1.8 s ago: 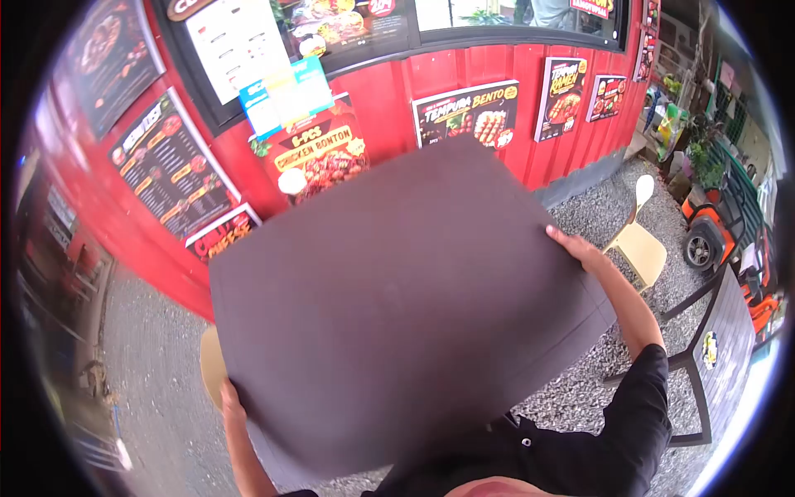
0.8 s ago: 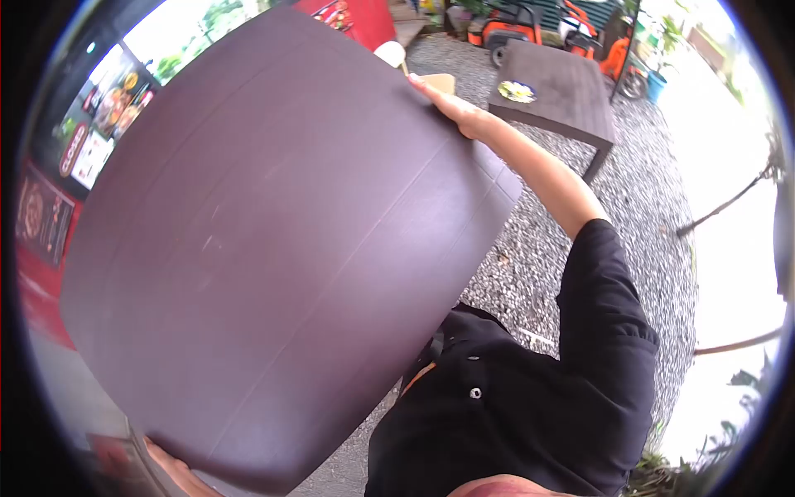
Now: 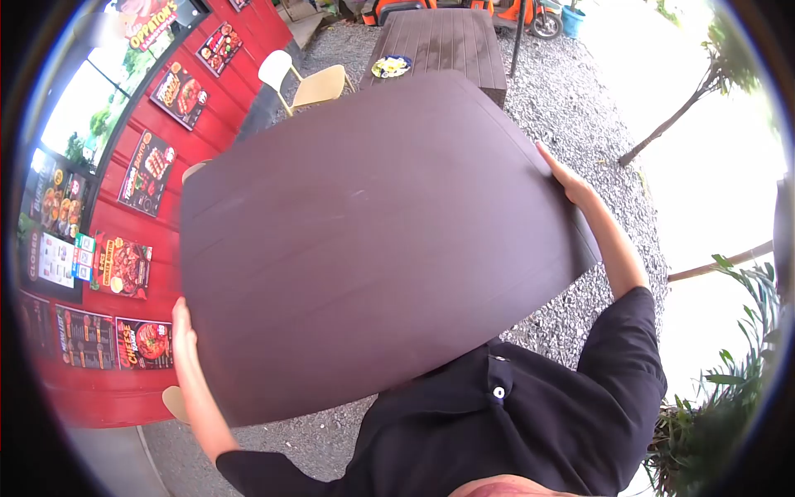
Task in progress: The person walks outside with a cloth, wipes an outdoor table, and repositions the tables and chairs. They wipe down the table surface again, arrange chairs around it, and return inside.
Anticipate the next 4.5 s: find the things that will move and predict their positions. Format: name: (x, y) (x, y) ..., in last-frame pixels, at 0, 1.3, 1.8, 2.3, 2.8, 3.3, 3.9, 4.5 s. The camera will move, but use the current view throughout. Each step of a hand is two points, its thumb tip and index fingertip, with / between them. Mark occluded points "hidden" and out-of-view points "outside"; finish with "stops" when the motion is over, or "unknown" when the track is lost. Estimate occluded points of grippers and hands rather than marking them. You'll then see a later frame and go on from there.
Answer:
dark brown plastic table: (379, 242) (466, 217) (438, 249) (408, 308) (396, 324) (390, 293) (383, 294) (376, 296)
left hand: (182, 296)/(191, 294) (422, 117)/(428, 129) (441, 117)/(442, 127) (426, 149)/(429, 161) (389, 178)/(393, 167) (341, 197)/(346, 212) (324, 209)/(323, 225) (320, 201)/(307, 183)
right hand: (541, 145)/(540, 155) (525, 404)/(524, 408) (403, 403)/(400, 393) (355, 441)/(360, 428) (347, 443)/(354, 432) (351, 442)/(358, 430) (346, 445)/(353, 438) (353, 448)/(360, 438)

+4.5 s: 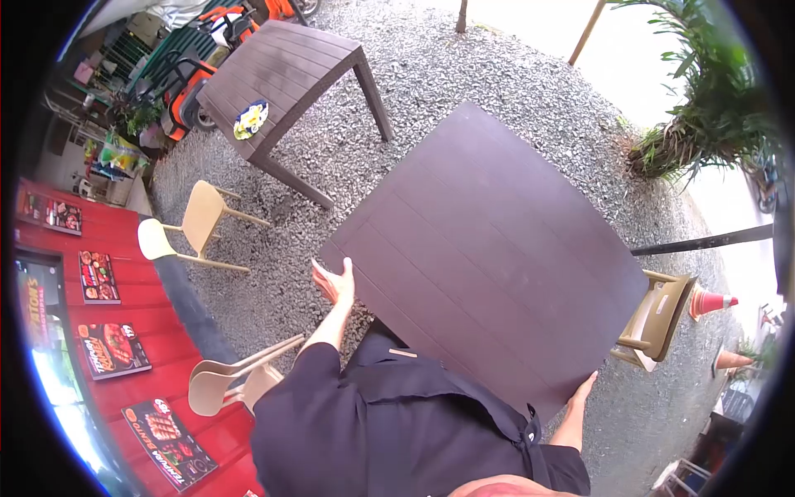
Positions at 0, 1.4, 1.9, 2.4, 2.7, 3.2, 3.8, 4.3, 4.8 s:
dark brown plastic table: (484, 263) (492, 274) (535, 285) (519, 281) (514, 274) (495, 268) (478, 267) (515, 258) (540, 244)
left hand: (346, 261)/(314, 263) (365, 173)/(371, 181) (413, 185)/(414, 193) (400, 217)/(394, 219) (396, 207)/(390, 210) (386, 191)/(389, 199) (359, 190)/(357, 201) (384, 176)/(391, 184) (406, 160)/(397, 168)
right hand: (600, 371)/(586, 365) (589, 376)/(579, 369) (626, 376)/(615, 370) (622, 367)/(616, 371) (622, 362)/(611, 376) (613, 374)/(605, 384) (594, 371)/(582, 372) (628, 347)/(615, 342) (646, 315)/(637, 322)

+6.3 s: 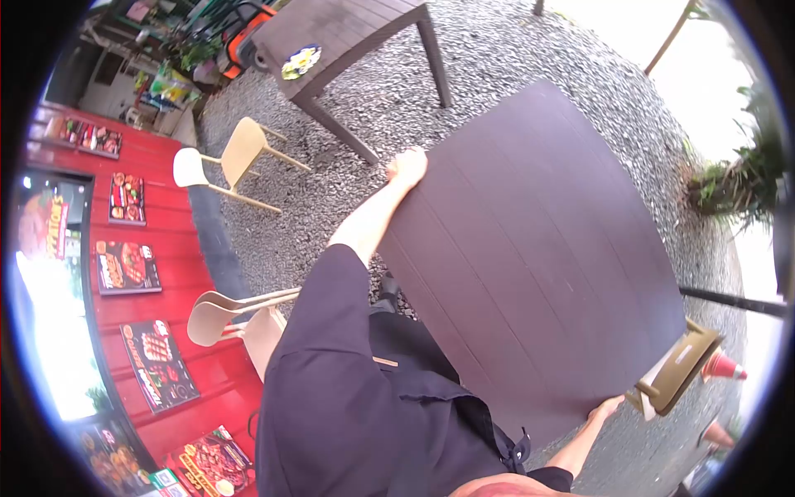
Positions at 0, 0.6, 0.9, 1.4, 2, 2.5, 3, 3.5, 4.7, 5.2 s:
blue and yellow patterned cloth: (301, 62) (301, 62) (301, 62) (304, 66) (396, 212) (467, 150) (469, 166) (539, 114) (563, 289) (492, 180)
left hand: (414, 152)/(408, 154) (319, 132)/(323, 127) (277, 81)/(277, 74) (299, 66)/(296, 60) (391, 225)/(401, 209) (477, 164)/(487, 137) (477, 180)/(495, 156) (563, 130)/(562, 102) (559, 308)/(585, 287) (447, 141)/(447, 121)
right hand: (625, 395)/(612, 395) (551, 277)/(565, 262) (396, 243)/(395, 226) (389, 299)/(395, 290) (506, 382)/(530, 389) (512, 376)/(537, 390) (517, 375)/(541, 388) (518, 375)/(544, 389) (517, 379)/(543, 392) (484, 167)/(505, 151)

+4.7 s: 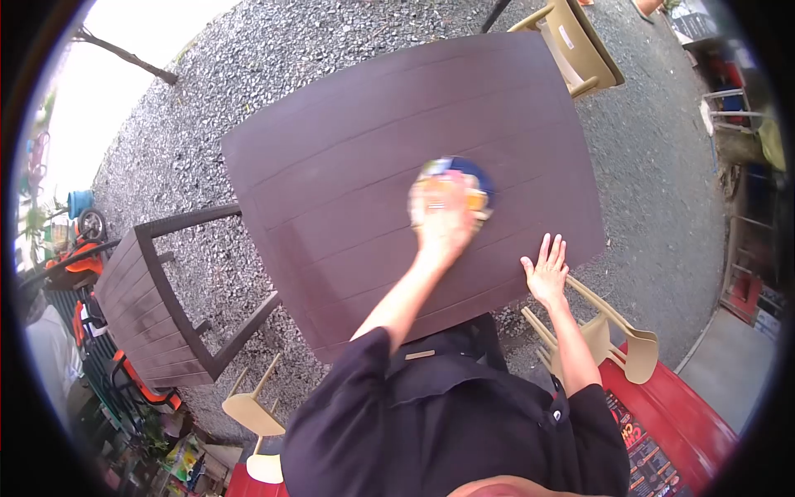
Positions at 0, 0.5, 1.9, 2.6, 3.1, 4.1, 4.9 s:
blue and yellow patterned cloth: (451, 196) (312, 252) (546, 99) (580, 108) (522, 190) (587, 261) (368, 343)
left hand: (469, 212)/(457, 178) (273, 287)/(253, 278) (294, 270)/(267, 263) (295, 270)/(269, 263) (298, 327)/(276, 337) (341, 382)/(333, 380) (374, 412)/(370, 409)
right hand: (527, 260)/(551, 236) (303, 259)/(290, 232) (523, 95)/(543, 81) (560, 99)/(582, 94) (489, 202)/(481, 178) (569, 249)/(584, 233) (367, 313)/(363, 290)

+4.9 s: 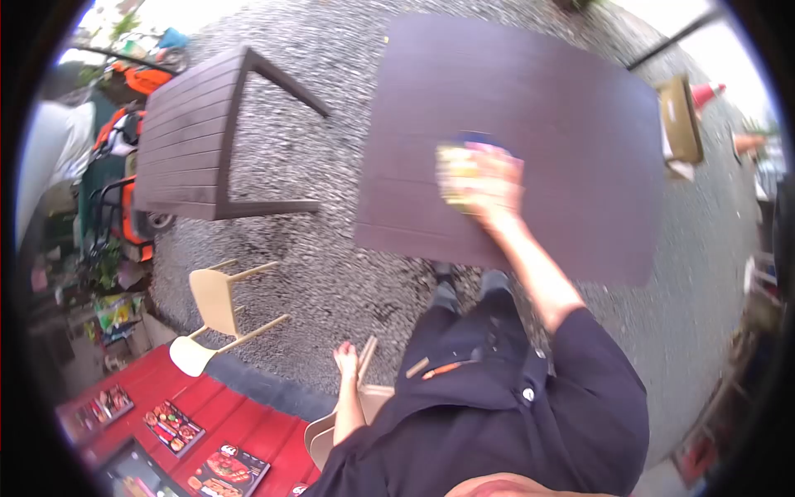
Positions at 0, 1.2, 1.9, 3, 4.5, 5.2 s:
blue and yellow patterned cloth: (478, 174) (609, 246) (614, 252) stops
light beige plastic chair: (681, 127) (681, 127) (681, 127) (681, 127) (751, 167) (769, 193)
left hand: (353, 345)/(350, 342) (451, 308)/(448, 300) (654, 265)/(656, 249) (714, 208)/(710, 201) (690, 269)/(685, 267) (702, 151)/(698, 152)
right hand: (464, 178)/(479, 150) (605, 258)/(615, 237) (695, 329)/(698, 324) (711, 139)/(702, 137) (763, 165)/(764, 171) unknown

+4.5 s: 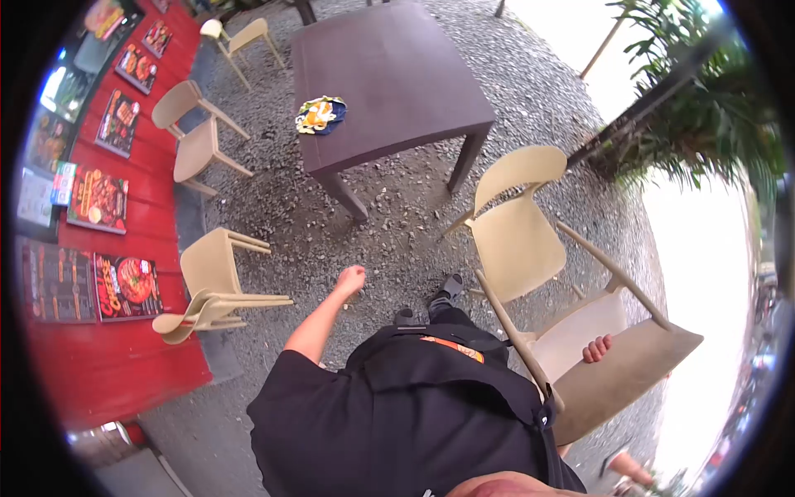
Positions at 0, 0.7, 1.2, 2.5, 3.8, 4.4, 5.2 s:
light beige plastic chair: (590, 348) (591, 429) (621, 396) (650, 309) outside outside (476, 58)
tan plastic chair: (515, 226) (517, 225) (464, 261) (358, 289) stops
left hand: (362, 273)/(364, 271) (491, 184)/(483, 179) (417, 279)/(409, 274) (602, 355)/(582, 318) outside (455, 73)/(420, 59) (454, 72)/(420, 56)
right hand: (612, 344)/(606, 348) (620, 429)/(614, 431) (649, 394)/(645, 387) (746, 302)/(730, 278) unknown

